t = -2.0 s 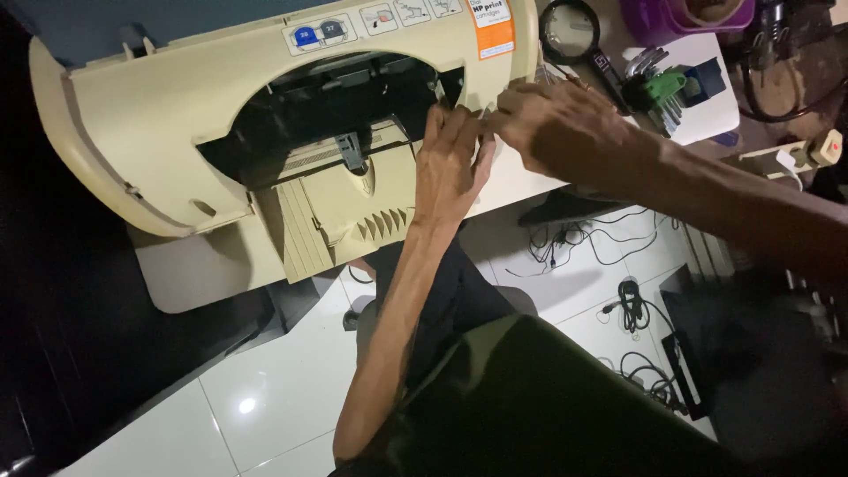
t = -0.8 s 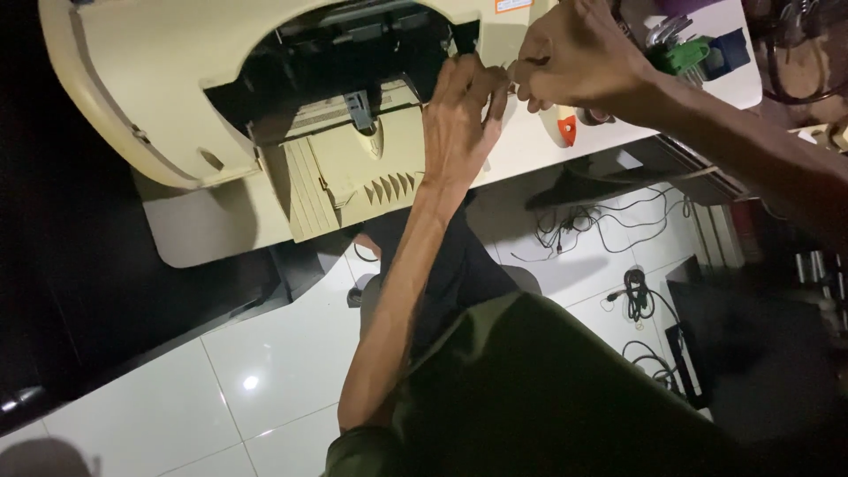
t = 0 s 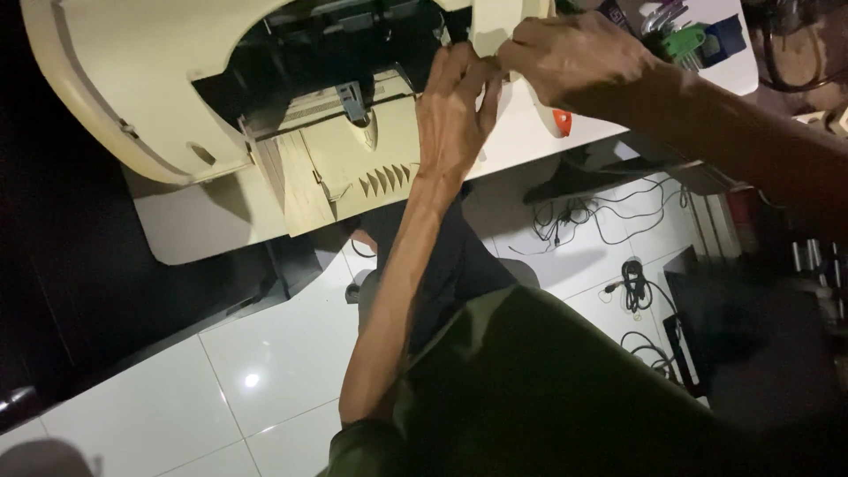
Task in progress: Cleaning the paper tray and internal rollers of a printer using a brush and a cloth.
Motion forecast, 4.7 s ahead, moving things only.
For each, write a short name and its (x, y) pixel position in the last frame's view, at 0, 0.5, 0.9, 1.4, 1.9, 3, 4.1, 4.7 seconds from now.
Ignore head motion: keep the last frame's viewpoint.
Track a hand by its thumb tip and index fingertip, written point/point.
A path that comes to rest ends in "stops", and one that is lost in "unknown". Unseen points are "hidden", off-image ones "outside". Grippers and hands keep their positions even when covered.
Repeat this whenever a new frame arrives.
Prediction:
left hand: (494, 72)/(488, 78) (506, 63)/(504, 61) (507, 63)/(503, 65) (494, 67)/(493, 75) (497, 66)/(484, 77) (500, 68)/(501, 61) (495, 67)/(499, 65) (499, 68)/(490, 73)
right hand: (532, 72)/(509, 61) (594, 71)/(534, 55) (514, 48)/(528, 73) (499, 73)/(510, 79) (498, 65)/(508, 66) (542, 80)/(549, 91) (517, 71)/(517, 73) (494, 68)/(525, 72)

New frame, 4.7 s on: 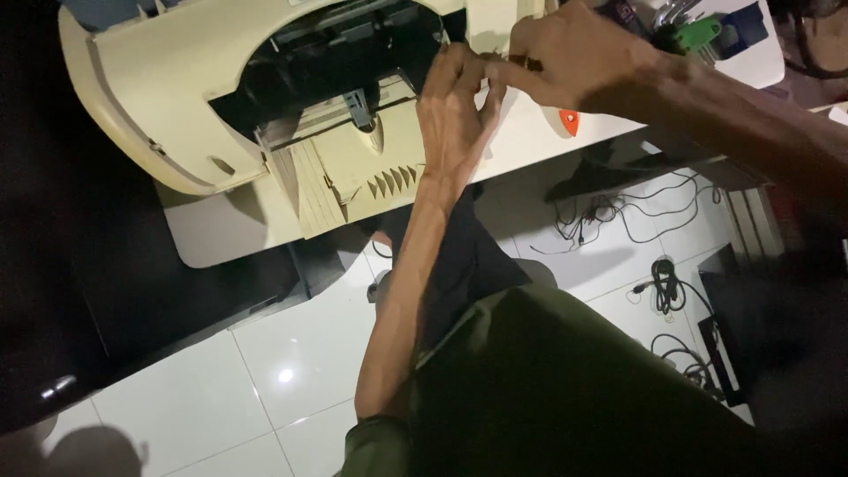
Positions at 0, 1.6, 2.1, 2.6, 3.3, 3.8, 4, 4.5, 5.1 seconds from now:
small L-shaped metal hex key: (501, 57) hidden hidden hidden (505, 117) (512, 66) (509, 67) (501, 66) (488, 70)
left hand: (494, 70)/(487, 76) (491, 65)/(494, 71) (495, 69)/(499, 75) (494, 60)/(489, 58) (515, 122)/(518, 123) (480, 73)/(479, 58) (482, 70)/(489, 46) (487, 54)/(492, 49) (489, 43)/(495, 42)
right hand: (491, 71)/(525, 72) (507, 59)/(511, 76) unknown

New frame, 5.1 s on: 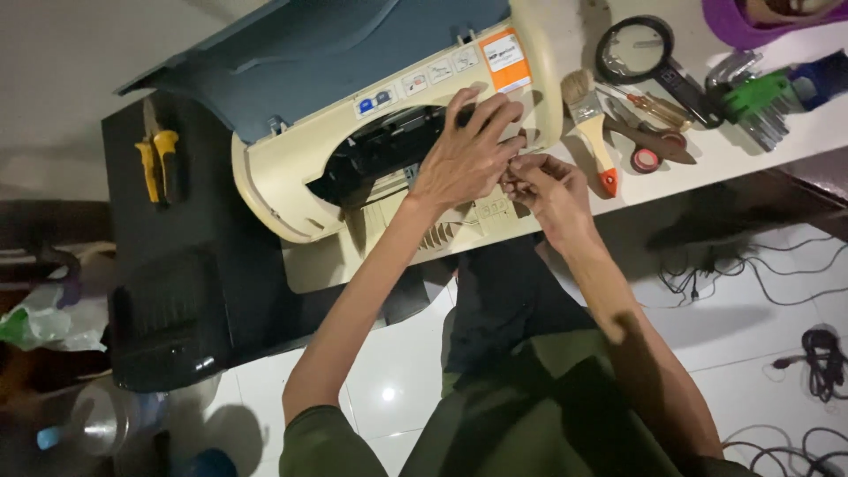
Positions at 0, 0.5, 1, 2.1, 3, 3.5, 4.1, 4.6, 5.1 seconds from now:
small L-shaped metal hex key: (513, 159) (529, 156) (537, 148) (531, 146) (517, 158) (524, 158) (530, 154) (527, 162) (523, 165)
left hand: (507, 141)/(512, 141) (522, 140)/(517, 138) (525, 138)/(519, 136) (506, 138)/(511, 138) (509, 138)/(507, 139) (514, 138)/(513, 138) (514, 140)/(514, 140) (527, 167)/(526, 161) (514, 174)/(519, 170)
right hand: (512, 166)/(516, 170) (536, 167)/(535, 169) (548, 151)/(548, 147) (543, 162)/(539, 159) (512, 164)/(511, 166) (520, 164)/(521, 169) (543, 165)/(540, 163) (527, 175)/(529, 165) (526, 170)/(528, 159)

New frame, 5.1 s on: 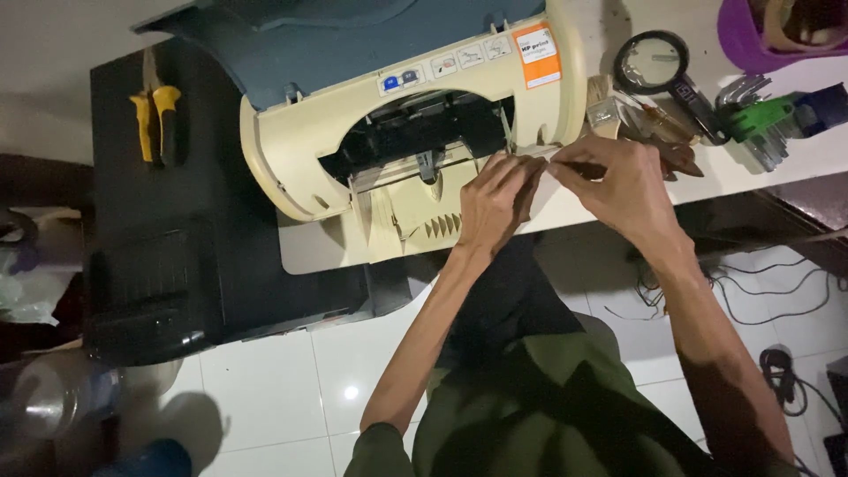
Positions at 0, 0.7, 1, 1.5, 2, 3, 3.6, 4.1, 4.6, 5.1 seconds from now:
small L-shaped metal hex key: (547, 160) (544, 135) (541, 131) (540, 131) (539, 132) (542, 132) (546, 137) (539, 131) (542, 131) (533, 135)
left hand: (535, 169)/(540, 165) (515, 163)/(511, 157) (514, 163)/(511, 155) (513, 161)/(510, 153) (526, 146)/(524, 128) (540, 141)/(539, 137) stops
right hand: (552, 164)/(555, 154) (559, 124)/(557, 125) (556, 120)/(556, 125) (552, 123)/(553, 124) (572, 127)/(544, 127) (576, 122)/(546, 130) (551, 119)/(590, 142) (560, 127)/(557, 135) (542, 138)/(556, 126) (540, 132)/(548, 144)

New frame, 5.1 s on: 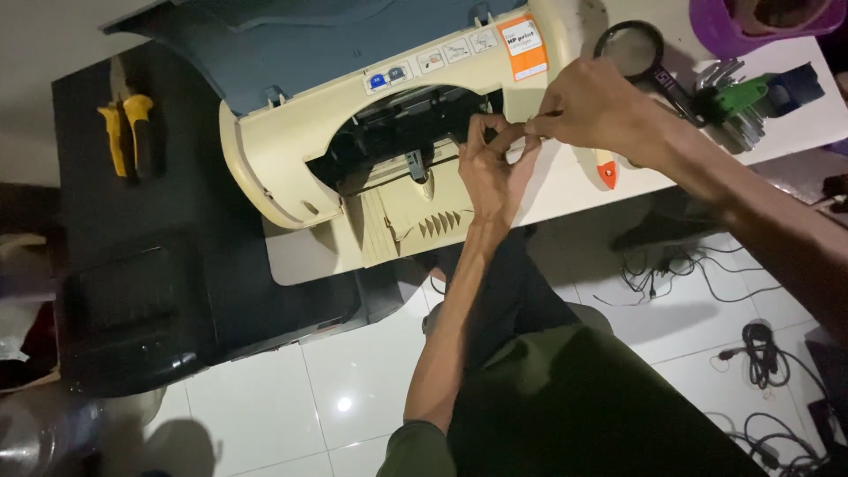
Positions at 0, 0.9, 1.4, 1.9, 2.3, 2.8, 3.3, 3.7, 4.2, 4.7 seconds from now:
small L-shaped metal hex key: (527, 127) (542, 127) (541, 125) (540, 123) (537, 123) hidden hidden hidden (530, 130) (544, 124)
left hand: (533, 134)/(533, 133) (536, 129)/(538, 124) (538, 129)/(529, 128) (535, 129)/(536, 118) (535, 129)/(535, 123) (543, 132)/(539, 129) (535, 133)/(536, 124) (536, 130)/(539, 123) (526, 146)/(512, 138) (528, 141)/(522, 121)
right hand: (533, 124)/(541, 136) (542, 115)/(589, 136) (552, 131)/(536, 129) (550, 119)/(546, 126) (534, 135)/(541, 110) (538, 118)/(553, 125) (560, 132)/(533, 131) (536, 132)/(546, 123) (585, 126)/(537, 110) (570, 109)/(562, 116)

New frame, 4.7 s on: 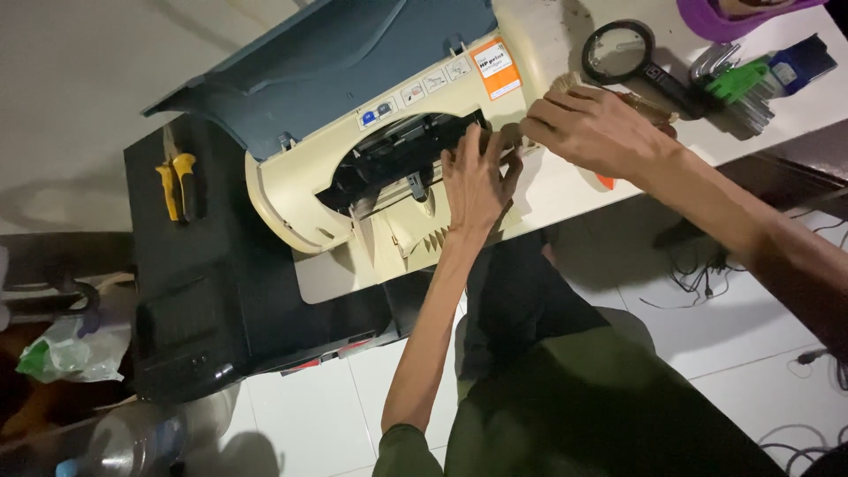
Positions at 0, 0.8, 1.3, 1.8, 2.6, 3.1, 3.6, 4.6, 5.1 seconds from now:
small L-shaped metal hex key: (522, 135) (620, 141) (617, 140) (662, 126) (551, 153) (484, 169) (309, 247) (333, 249) (322, 244)
left hand: (513, 152)/(502, 135) (516, 140)/(516, 147) (520, 139)/(519, 144) (616, 115)/(613, 111) (631, 120)/(628, 106) (313, 274)/(313, 265) (307, 263)/(304, 258) (341, 254)/(323, 248) (315, 264)/(326, 259)
right hand: (545, 118)/(537, 126) (645, 140)/(646, 135) (639, 141)/(642, 136) (689, 132)/(685, 130) (677, 135)/(675, 131) (501, 162)/(499, 170) (313, 237)/(310, 236) (329, 235)/(332, 235) (319, 233)/(329, 234)

